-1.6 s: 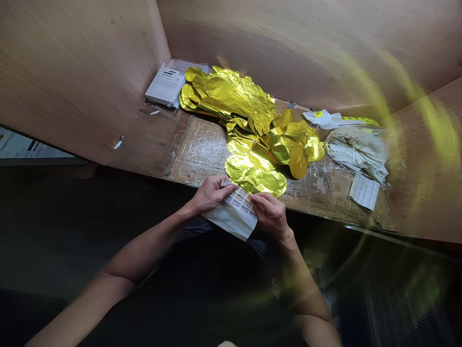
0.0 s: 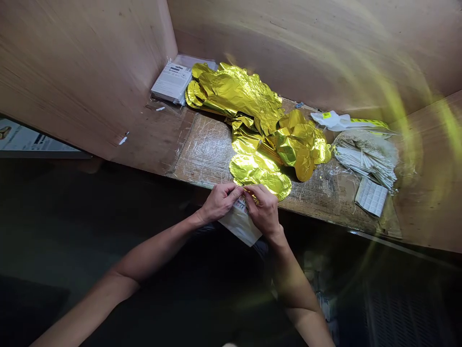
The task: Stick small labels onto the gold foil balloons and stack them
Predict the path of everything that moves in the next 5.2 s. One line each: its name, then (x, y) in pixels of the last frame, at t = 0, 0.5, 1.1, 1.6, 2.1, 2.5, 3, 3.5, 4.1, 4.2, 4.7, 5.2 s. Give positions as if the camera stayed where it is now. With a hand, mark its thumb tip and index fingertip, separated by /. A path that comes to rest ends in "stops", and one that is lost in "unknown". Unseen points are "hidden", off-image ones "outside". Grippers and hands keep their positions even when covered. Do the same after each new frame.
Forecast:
gold foil balloon: (261, 175) (261, 175) (260, 177) (256, 172) (292, 152) (300, 146) stops
left hand: (310, 190)/(301, 203) (310, 200)/(308, 207) (299, 195)/(295, 202) (306, 207)/(318, 209) (305, 206)/(315, 205) (305, 194)/(305, 179) (306, 190)/(304, 195) (305, 191)/(305, 195) (306, 192)/(305, 200) (306, 193)/(306, 199) (308, 196)/(309, 198) (308, 193)/(305, 202)
right hand: (314, 195)/(308, 192) (316, 195)/(318, 199) (319, 185)/(326, 187) (326, 178)/(334, 186) (378, 142)/(378, 154) (312, 199)/(307, 195) (314, 199)/(309, 196) (313, 200)/(306, 193) (313, 204)/(306, 200) (313, 204)/(308, 199) (314, 204)/(315, 205) (316, 208)/(310, 202)

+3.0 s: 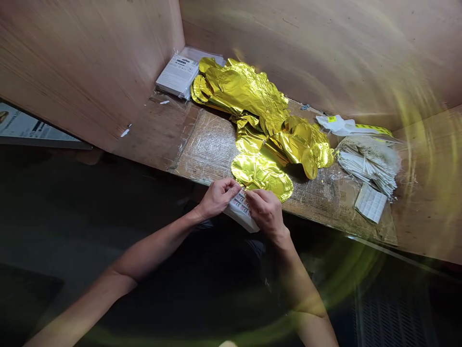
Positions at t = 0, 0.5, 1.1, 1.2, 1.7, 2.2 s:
white sheet of small labels: (242, 211) (239, 211) (239, 217) stops
right hand: (316, 199)/(310, 196) (315, 201)/(308, 193) (315, 204)/(308, 199) (314, 204)/(309, 199) (316, 204)/(316, 205) (318, 208)/(311, 201)

